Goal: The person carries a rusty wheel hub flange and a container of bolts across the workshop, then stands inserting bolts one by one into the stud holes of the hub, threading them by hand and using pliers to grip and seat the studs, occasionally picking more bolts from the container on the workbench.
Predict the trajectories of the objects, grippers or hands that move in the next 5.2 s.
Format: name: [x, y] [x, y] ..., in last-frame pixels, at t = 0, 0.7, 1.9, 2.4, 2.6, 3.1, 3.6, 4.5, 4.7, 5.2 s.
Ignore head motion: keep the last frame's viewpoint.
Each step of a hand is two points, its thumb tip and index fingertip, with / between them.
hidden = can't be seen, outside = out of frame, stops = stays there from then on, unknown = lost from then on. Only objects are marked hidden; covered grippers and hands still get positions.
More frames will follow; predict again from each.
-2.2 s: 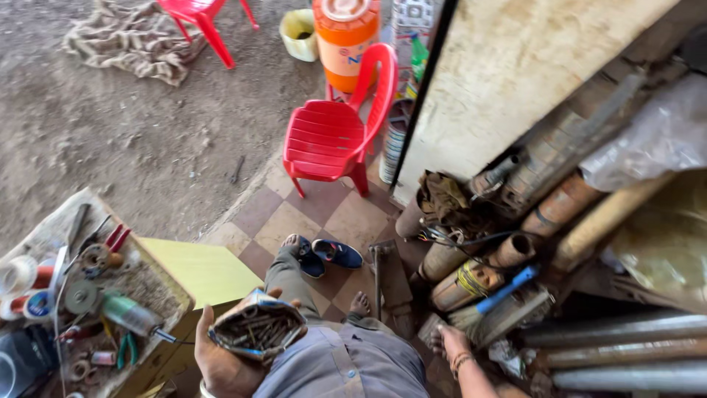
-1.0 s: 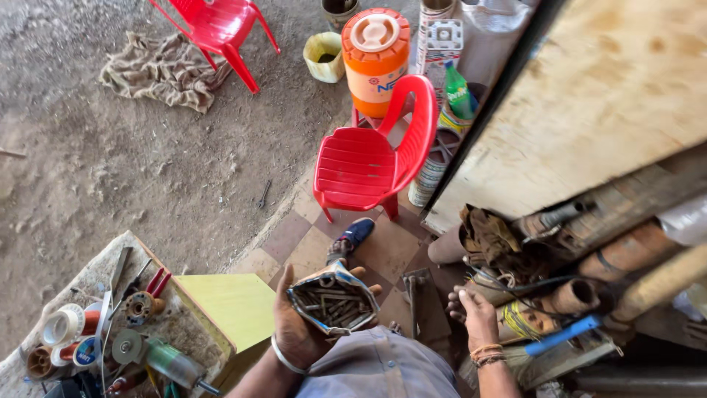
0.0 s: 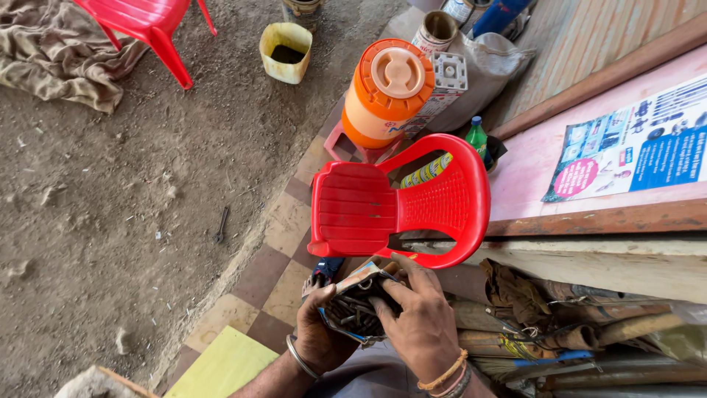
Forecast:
open pouch of bolts: [358, 307] [364, 296] [431, 318] [464, 370] outside outside outside outside outside outside
small bunch of steel bolts: hidden hidden [448, 313] [471, 347] [508, 354] [526, 345] [492, 378] [463, 393] [463, 363] [403, 249]
left hand: [327, 285]/[376, 267] [336, 276]/[383, 261] [410, 284]/[456, 289] [428, 339]/[472, 318] [436, 386]/[475, 347] outside outside outside outside outside
right hand: [376, 299]/[380, 279] [388, 298]/[396, 282] [455, 321]/[456, 309] [484, 360]/[477, 345] [521, 366]/[500, 352] [536, 346]/[523, 344] [501, 382]/[487, 376] outside/[462, 390] [475, 367]/[460, 357] [402, 248]/[387, 245]

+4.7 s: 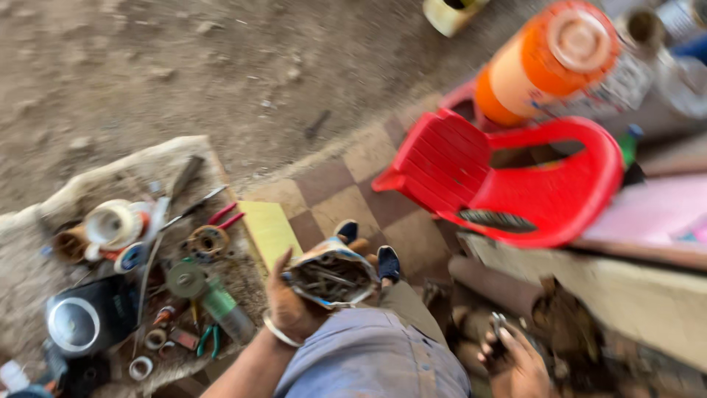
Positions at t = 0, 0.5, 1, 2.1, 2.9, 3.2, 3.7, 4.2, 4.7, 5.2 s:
open pouch of bolts: [330, 276] [313, 253] [252, 284] [241, 279] [226, 285] stops
rusty round hub flange: [208, 242] [208, 242] [208, 242] [208, 242] [208, 242] [208, 242] [208, 242] [203, 239] [167, 221] [112, 127]
small bunch of steel bolts: [497, 326] [498, 199] [390, 147] [191, 176] [223, 67] [199, 113] [183, 155] [216, 124] [207, 99] [116, 58]
left hand: [286, 246]/[339, 236] [254, 257]/[299, 227] [213, 326]/[231, 277] [229, 302]/[240, 287] [230, 304]/[236, 295] [231, 200]/[239, 199] [222, 205]/[227, 207] [207, 219]/[190, 266] [174, 202]/[131, 236] [135, 113]/[13, 121]
right hand: [508, 334]/[497, 320] [498, 198]/[484, 189] [402, 144]/[391, 141] [194, 167]/[191, 178] [226, 55]/[222, 68] [203, 100]/[201, 112] [186, 149]/[182, 156] [220, 123]/[219, 122] [211, 97]/[204, 94] [121, 39]/[94, 39]

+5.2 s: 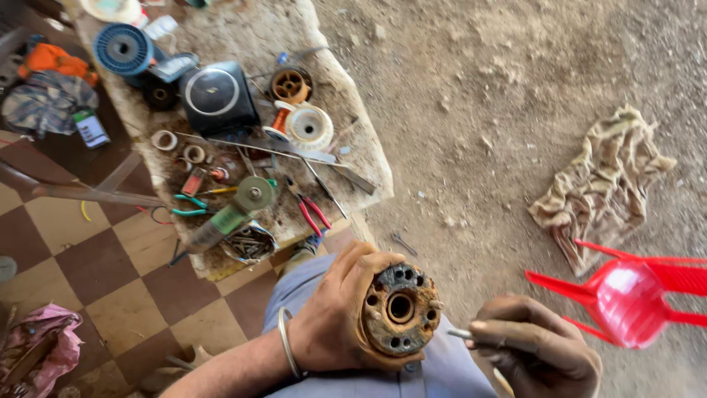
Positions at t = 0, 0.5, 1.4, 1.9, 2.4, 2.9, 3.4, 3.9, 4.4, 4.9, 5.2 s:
rusty round hub flange: [400, 308] [455, 312] [458, 320] [445, 333] [433, 333] [441, 334] [452, 334] [458, 329] [458, 330] [456, 337] [454, 339]
small bunch of steel bolts: [462, 334] [461, 350] [468, 347] [462, 355] [452, 352] [450, 353] [456, 352] [465, 354] [463, 355] [457, 354] [462, 364]
left hand: [414, 358]/[402, 258] [451, 361]/[441, 271] [469, 369]/[445, 279] [451, 376]/[436, 286] [446, 376]/[428, 288] [445, 375]/[430, 289] [453, 375]/[438, 288] [458, 371]/[441, 281] [458, 374]/[443, 286] [457, 377]/[438, 287] [457, 378]/[439, 292]
right hand: [479, 343]/[477, 323] [473, 371]/[478, 344] [478, 355]/[484, 334] [457, 387]/[483, 345] [452, 363]/[459, 344] [456, 366]/[452, 337] [451, 365]/[459, 343] [464, 365]/[454, 340] [467, 370]/[468, 340] [453, 365]/[461, 351] [461, 364]/[458, 353]

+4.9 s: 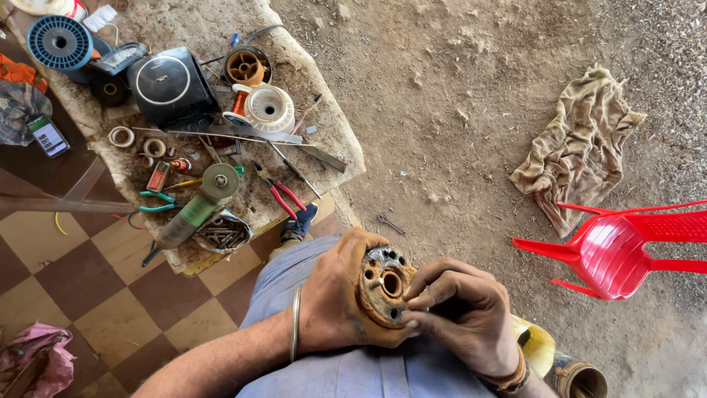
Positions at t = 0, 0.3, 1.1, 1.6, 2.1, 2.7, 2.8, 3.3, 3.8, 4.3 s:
small bunch of steel bolts: [409, 310] [414, 319] [413, 314] [412, 310] [411, 307] [415, 303] [418, 304] stops
left hand: [410, 332]/[387, 246] [410, 333]/[388, 251] [408, 335]/[395, 262] [407, 335]/[389, 257] [410, 330]/[386, 250] [414, 327]/[393, 245] [414, 326]/[395, 245] stops
right hand: [406, 320]/[413, 306] [414, 319]/[410, 308] [410, 316]/[410, 306] [410, 316]/[407, 300] [407, 315]/[411, 296] [414, 316]/[416, 296] [417, 315]/[418, 296] [426, 321]/[419, 298] [424, 319]/[420, 291] [424, 317]/[423, 286]

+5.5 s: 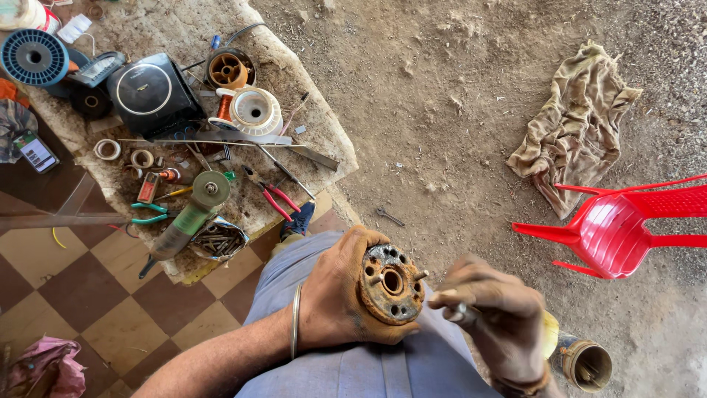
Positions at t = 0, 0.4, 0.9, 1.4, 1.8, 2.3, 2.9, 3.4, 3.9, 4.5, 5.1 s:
rusty round hub flange: [391, 283] [392, 283] [393, 281] [395, 281] [395, 281] [393, 283] [396, 294] [396, 294] [393, 285] [405, 263] [418, 258]
small bunch of steel bolts: [444, 306] [415, 305] [411, 309] [416, 309] [413, 309] [412, 311] [414, 325] [416, 325] [417, 314] [432, 282] [447, 281]
left hand: [410, 328]/[387, 246] [412, 328]/[392, 248] [413, 331]/[390, 244] [415, 330]/[393, 241] [415, 329]/[394, 240] [414, 333]/[390, 243] [407, 340]/[395, 249] [416, 341]/[395, 250] [413, 332]/[391, 242] [432, 302]/[395, 224] [453, 294]/[410, 218]
right hand: [442, 314]/[441, 294] [452, 313]/[435, 298] [454, 326]/[422, 302] [425, 316]/[455, 313] [413, 318]/[453, 313] [439, 326]/[419, 302] [419, 342]/[441, 325] [424, 339]/[445, 325] [412, 334]/[418, 300] [422, 298]/[429, 278] [439, 294]/[442, 276]

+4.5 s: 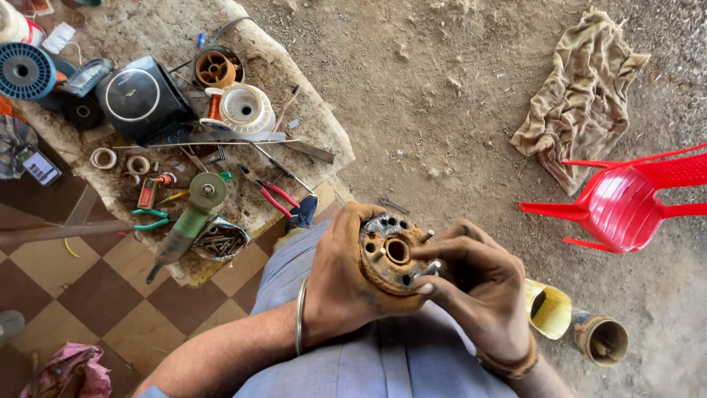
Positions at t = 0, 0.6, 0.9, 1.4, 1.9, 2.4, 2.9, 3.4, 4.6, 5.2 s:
rusty round hub flange: [397, 253] [410, 247] [408, 248] [406, 251] [406, 249] [406, 251] [404, 250] [403, 259] stops
small bunch of steel bolts: [426, 271] [441, 269] [440, 271] [440, 272] [438, 271] [439, 273] [435, 275] [430, 282] [428, 277] [427, 271]
left hand: [427, 291]/[385, 214] [448, 282]/[398, 207] [439, 283]/[394, 209] [436, 287]/[396, 212] [436, 289]/[393, 208] [434, 291]/[391, 207] [434, 284]/[398, 210] [412, 280]/[392, 213] [428, 303]/[392, 227] [432, 301]/[393, 230]
right hand: [417, 288]/[424, 267] [434, 283]/[436, 264] [435, 283]/[443, 270] [426, 290]/[431, 269] [428, 290]/[429, 274] [427, 293]/[433, 275] [432, 289]/[445, 263] [440, 288]/[438, 272] [430, 287]/[416, 266] [428, 277]/[417, 271]

